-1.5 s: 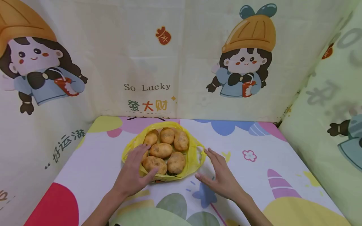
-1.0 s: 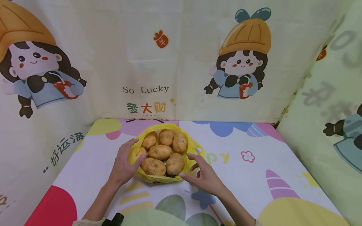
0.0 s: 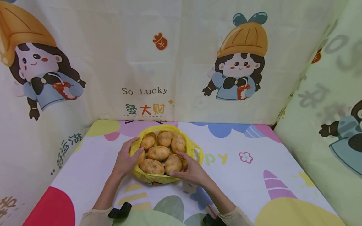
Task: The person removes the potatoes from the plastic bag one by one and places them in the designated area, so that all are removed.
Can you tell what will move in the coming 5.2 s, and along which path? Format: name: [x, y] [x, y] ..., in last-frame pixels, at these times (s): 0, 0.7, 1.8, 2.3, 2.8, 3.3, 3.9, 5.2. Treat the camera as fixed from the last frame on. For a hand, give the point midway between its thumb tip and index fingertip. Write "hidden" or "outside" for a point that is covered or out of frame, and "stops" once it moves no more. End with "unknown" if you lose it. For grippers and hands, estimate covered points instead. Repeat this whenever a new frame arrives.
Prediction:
round brown potato: [174, 164] [173, 165] [180, 164] [193, 159] [203, 155] [210, 150] [211, 148] [211, 146]
right hand: [173, 165] [171, 166] [179, 165] [193, 161] [204, 157] [212, 153] [212, 149] [214, 146]

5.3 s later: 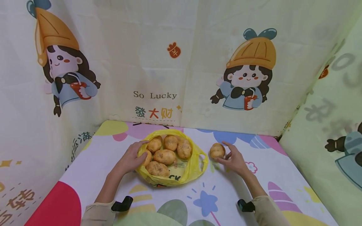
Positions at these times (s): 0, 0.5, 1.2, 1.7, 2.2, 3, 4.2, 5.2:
right hand: [220, 152] [219, 150] [205, 148] [193, 148] [185, 150] stops

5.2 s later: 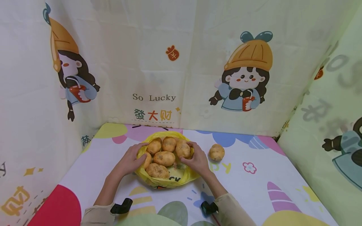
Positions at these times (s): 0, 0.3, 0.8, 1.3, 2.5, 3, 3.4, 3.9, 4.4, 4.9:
oval golden potato: [183, 150] [184, 150] [189, 149] [195, 149] [215, 149] [221, 150] [227, 151] [233, 153] [236, 154] [235, 156]
right hand: [183, 152] [185, 152] [189, 151] [196, 152] [216, 152] [224, 154] [230, 154] [236, 155] [239, 156] [238, 158]

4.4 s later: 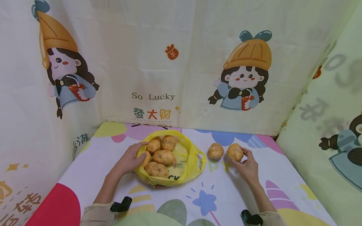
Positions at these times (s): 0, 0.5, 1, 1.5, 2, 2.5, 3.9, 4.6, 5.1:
right hand: [238, 155] [236, 157] [235, 157] [237, 156] [233, 151] [224, 149] [192, 153] [181, 154] [175, 157]

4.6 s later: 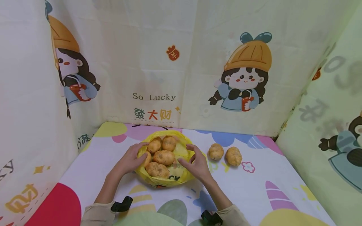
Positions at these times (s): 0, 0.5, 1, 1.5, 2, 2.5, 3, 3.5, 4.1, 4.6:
oblong spotted potato: [164, 158] [164, 158] [164, 158] [164, 158] [164, 157] [164, 158] [165, 158] [169, 158] [176, 157] [182, 159]
right hand: [181, 154] [176, 157] [170, 160] [168, 159] [166, 158] [166, 159] [168, 159] [171, 159] [178, 157] [184, 160]

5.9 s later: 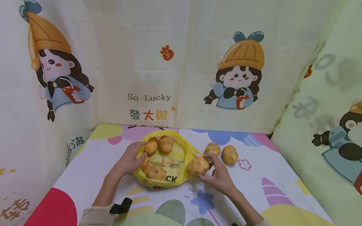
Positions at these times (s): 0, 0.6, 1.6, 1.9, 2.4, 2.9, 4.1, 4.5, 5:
oblong spotted potato: [198, 166] [209, 170] [230, 174] [235, 174] [244, 170] [248, 167] [249, 160] stops
right hand: [201, 168] [213, 172] [235, 175] [239, 175] [248, 172] [252, 169] [251, 161] [251, 159] [253, 158]

